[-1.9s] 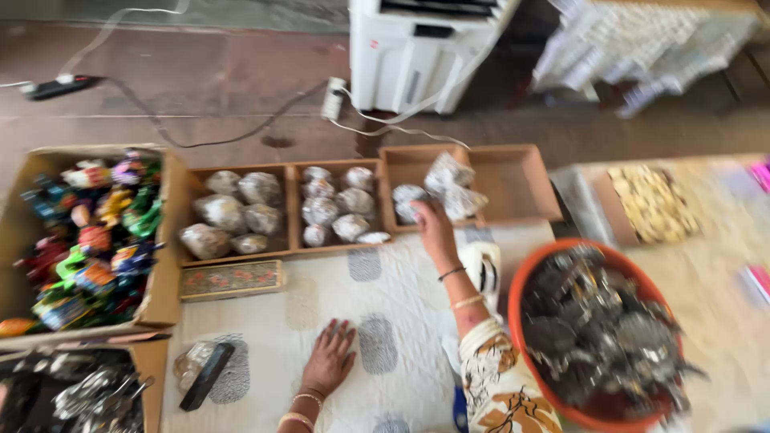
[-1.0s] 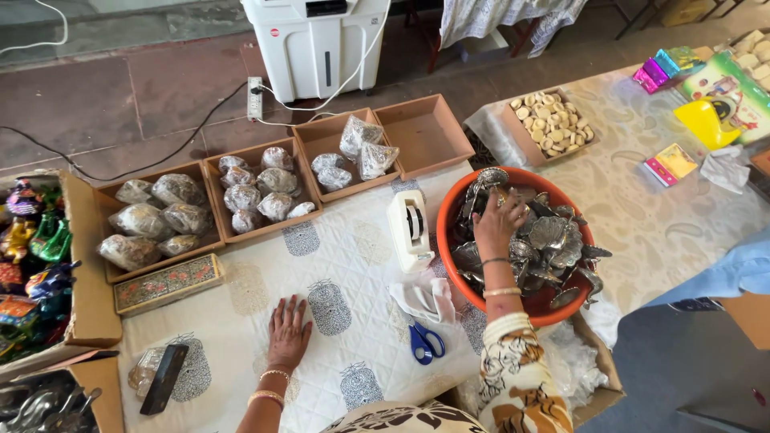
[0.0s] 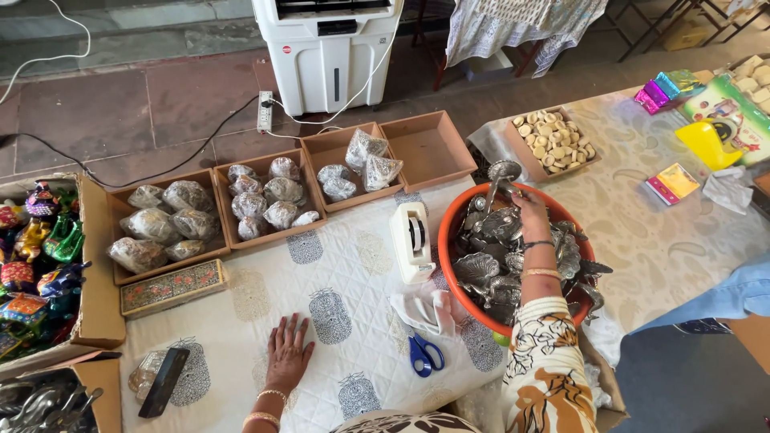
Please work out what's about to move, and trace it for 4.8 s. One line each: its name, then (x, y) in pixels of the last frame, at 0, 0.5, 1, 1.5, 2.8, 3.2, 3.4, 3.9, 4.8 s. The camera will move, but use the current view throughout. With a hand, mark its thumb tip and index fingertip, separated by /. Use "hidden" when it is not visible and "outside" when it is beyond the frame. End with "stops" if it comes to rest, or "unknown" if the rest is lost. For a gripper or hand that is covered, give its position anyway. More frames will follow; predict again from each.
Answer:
small metal peacock dish: hidden (424, 282) (370, 320) (303, 364) (299, 358) (308, 356) (315, 345) (293, 354) (299, 352)
silver metal bird dish: (502, 177) (436, 243) (488, 235) (501, 192) (469, 219) stops
white wiping cloth: (423, 312) (423, 312) (423, 312) (423, 312) (415, 306) (397, 303) (322, 364) (331, 346) (330, 347)
left hand: (313, 343)/(305, 317) (416, 302)/(411, 275) (367, 332)/(369, 315) (304, 365)/(307, 356) (294, 362)/(295, 335) (280, 344)/(306, 329) (300, 340)/(329, 336) (269, 339)/(296, 322) (272, 344)/(297, 325)
right hand: (512, 192)/(512, 188) (455, 260)/(451, 248) (499, 223)/(502, 213) (520, 202)/(517, 202) (423, 299)/(424, 293) (399, 314)/(397, 302) (329, 350)/(313, 347) (331, 352)/(322, 342) (324, 344)/(319, 335)

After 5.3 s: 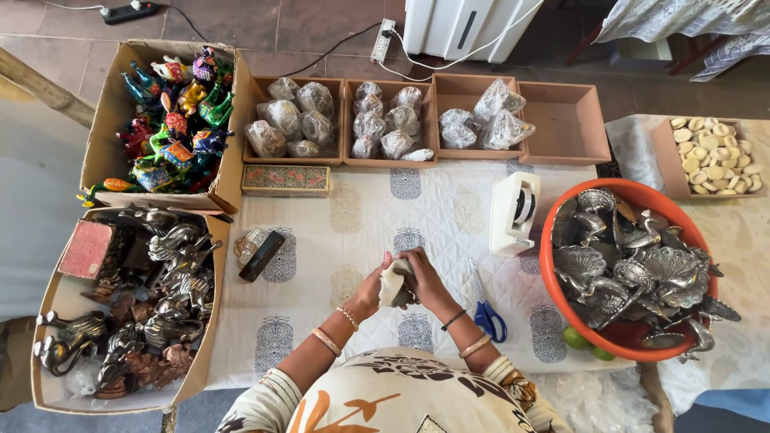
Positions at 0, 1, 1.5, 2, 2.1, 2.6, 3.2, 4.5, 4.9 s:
small metal peacock dish: (403, 286) (395, 285) (392, 266) (391, 271) (389, 271) (399, 277) (405, 276) (417, 255) (415, 265)
white wiping cloth: (392, 283) (392, 280) (389, 296) (401, 299) (426, 290) (413, 297) (413, 304) (410, 291) (420, 296)
left hand: (385, 254)/(410, 273) (379, 260)/(406, 263) (367, 247)/(395, 247) (367, 249)/(395, 247) (362, 249)/(392, 247) (385, 252)/(412, 258) (386, 247)/(412, 250) (414, 259)/(417, 257) (423, 273)/(424, 259)
right hand: (405, 270)/(400, 256) (406, 285)/(403, 273) (406, 302)/(394, 283) (415, 301)/(404, 289) (431, 295)/(427, 284) (419, 279)/(425, 263) (423, 285)/(428, 270) (420, 273)/(426, 271) (429, 266)/(418, 267)

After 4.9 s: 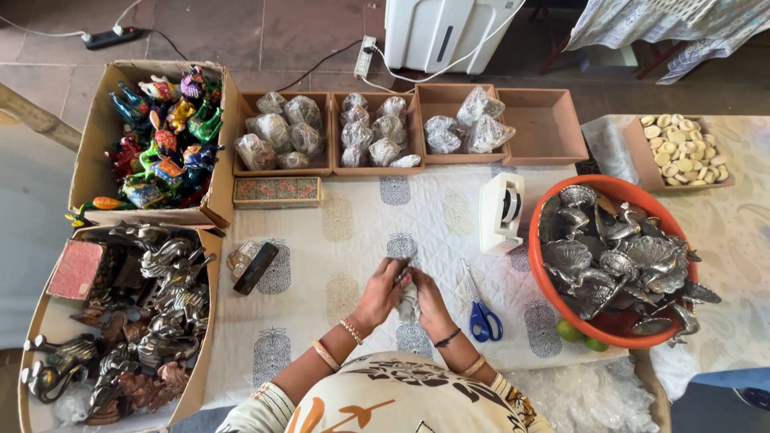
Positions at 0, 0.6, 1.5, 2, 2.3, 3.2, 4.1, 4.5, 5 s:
small metal peacock dish: (401, 269) (399, 260) (389, 257) (381, 254) (394, 260) (397, 260) (394, 253) stops
white wiping cloth: (408, 301) (399, 291) (393, 250) (382, 262) (392, 279) (472, 284) (510, 256) stops
left hand: (408, 275)/(408, 261) (401, 268)/(400, 261) (370, 251)/(394, 256) (363, 249)/(380, 248) (378, 252)/(396, 252) (406, 271)/(411, 256) (394, 284)/(402, 265) (414, 293)/(423, 288) (495, 358)/(513, 330)
right hand: (415, 270)/(404, 272) (405, 272)/(406, 273) (390, 281)/(383, 262) (396, 288)/(380, 276) (408, 282)/(402, 273) (487, 289)/(489, 284) (557, 372)/(556, 368) (543, 366)/(540, 368) (538, 360)/(532, 359)

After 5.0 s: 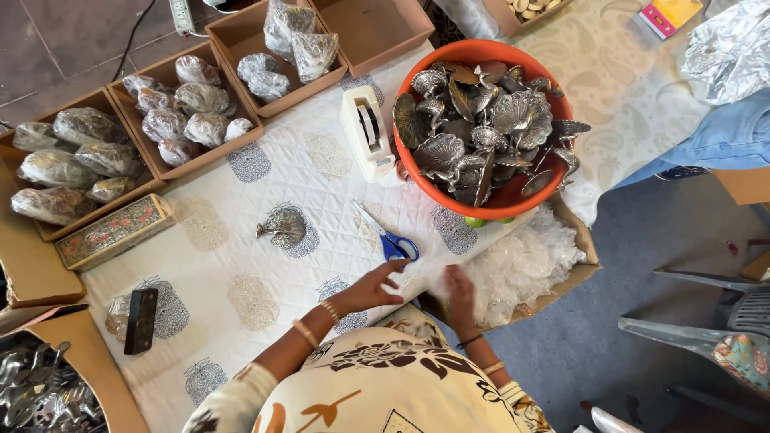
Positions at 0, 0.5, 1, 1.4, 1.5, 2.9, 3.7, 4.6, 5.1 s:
small metal peacock dish: (284, 226) (284, 226) (284, 226) (284, 226) (284, 226) (284, 226) (284, 226) (331, 216) (300, 212)
clear plastic wrapping sheet: (431, 280) (361, 279) (291, 286) (282, 269) (283, 265) (283, 259) (271, 252) (273, 249) (277, 245)
left hand: (403, 296)/(411, 262) (339, 268)/(339, 264) (229, 294)/(256, 292) (279, 270)/(275, 266) (273, 268)/(271, 273) (256, 279)/(229, 248) (236, 279)/(204, 251) (265, 269)/(218, 238) (265, 261)/(227, 231)
right hand: (447, 274)/(442, 276) (385, 270)/(385, 244) (316, 235)/(313, 231) (281, 260)/(275, 239) (285, 272)/(278, 247) (314, 242)/(316, 243) (317, 231)/(311, 226) (330, 222)/(335, 205) (297, 215)/(295, 204)

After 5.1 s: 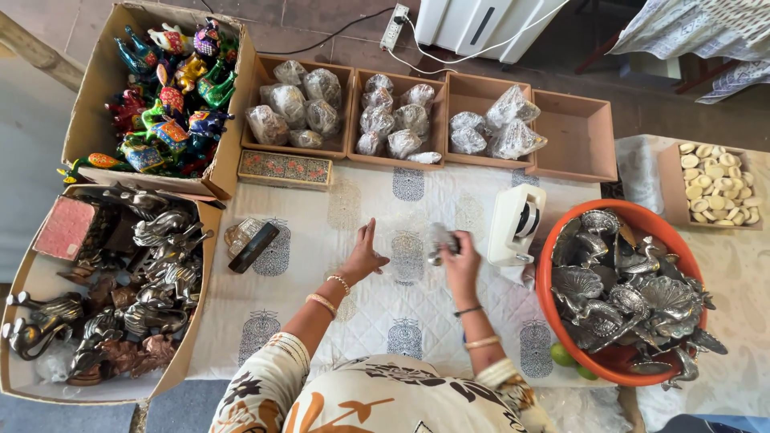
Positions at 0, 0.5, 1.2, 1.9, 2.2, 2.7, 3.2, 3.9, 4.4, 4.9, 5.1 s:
small metal peacock dish: (442, 243) (397, 247) (403, 241) (410, 246) (408, 243) stops
clear plastic wrapping sheet: (403, 255) (400, 255) (399, 254) (400, 241) (402, 239) (410, 243) (406, 240) (406, 247) stops
left hand: (386, 261)/(372, 217) (378, 255)/(367, 212) (369, 275)/(365, 229) (395, 266)/(404, 245) (396, 266)/(403, 246) (386, 259)/(408, 244) (392, 263)/(407, 246) (391, 263)/(404, 238) (388, 262)/(400, 248) (375, 265)/(375, 251) (393, 253)/(395, 246)
right hand: (444, 245)/(450, 236) (391, 268)/(397, 246) (389, 262)/(407, 245) (401, 254)/(410, 238) (400, 255)/(413, 237) (425, 242)/(426, 231) (409, 226)/(411, 220) (406, 268)/(408, 250) (407, 264)/(407, 244) stops

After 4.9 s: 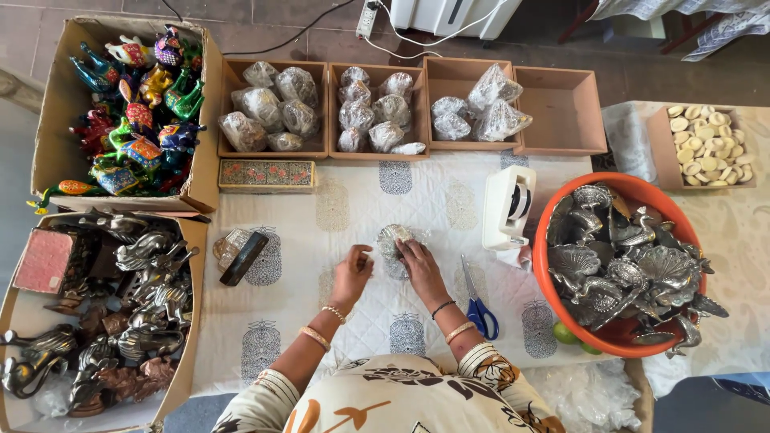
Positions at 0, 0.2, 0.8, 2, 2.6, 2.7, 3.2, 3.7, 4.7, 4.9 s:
small metal peacock dish: (395, 242) (397, 241) (398, 242) (404, 250) (403, 248) (402, 249) (407, 255) stops
clear plastic wrapping sheet: (392, 245) (396, 243) (398, 244) (404, 250) (403, 248) (402, 249) (409, 257) stops
left hand: (371, 263)/(370, 249) (389, 250)/(390, 242) (415, 268)/(406, 245) (397, 252)/(397, 249) (398, 257)/(398, 252) (399, 257)/(399, 252) (401, 261)/(402, 254) stops
right hand: (405, 260)/(396, 237) (405, 260)/(398, 240) (407, 263)/(403, 240) (399, 260)/(407, 253) (412, 259)/(411, 254) (412, 259)/(412, 254) (415, 273)/(422, 264) (410, 271)/(412, 266) (413, 240)/(412, 235) (414, 250)/(413, 246)

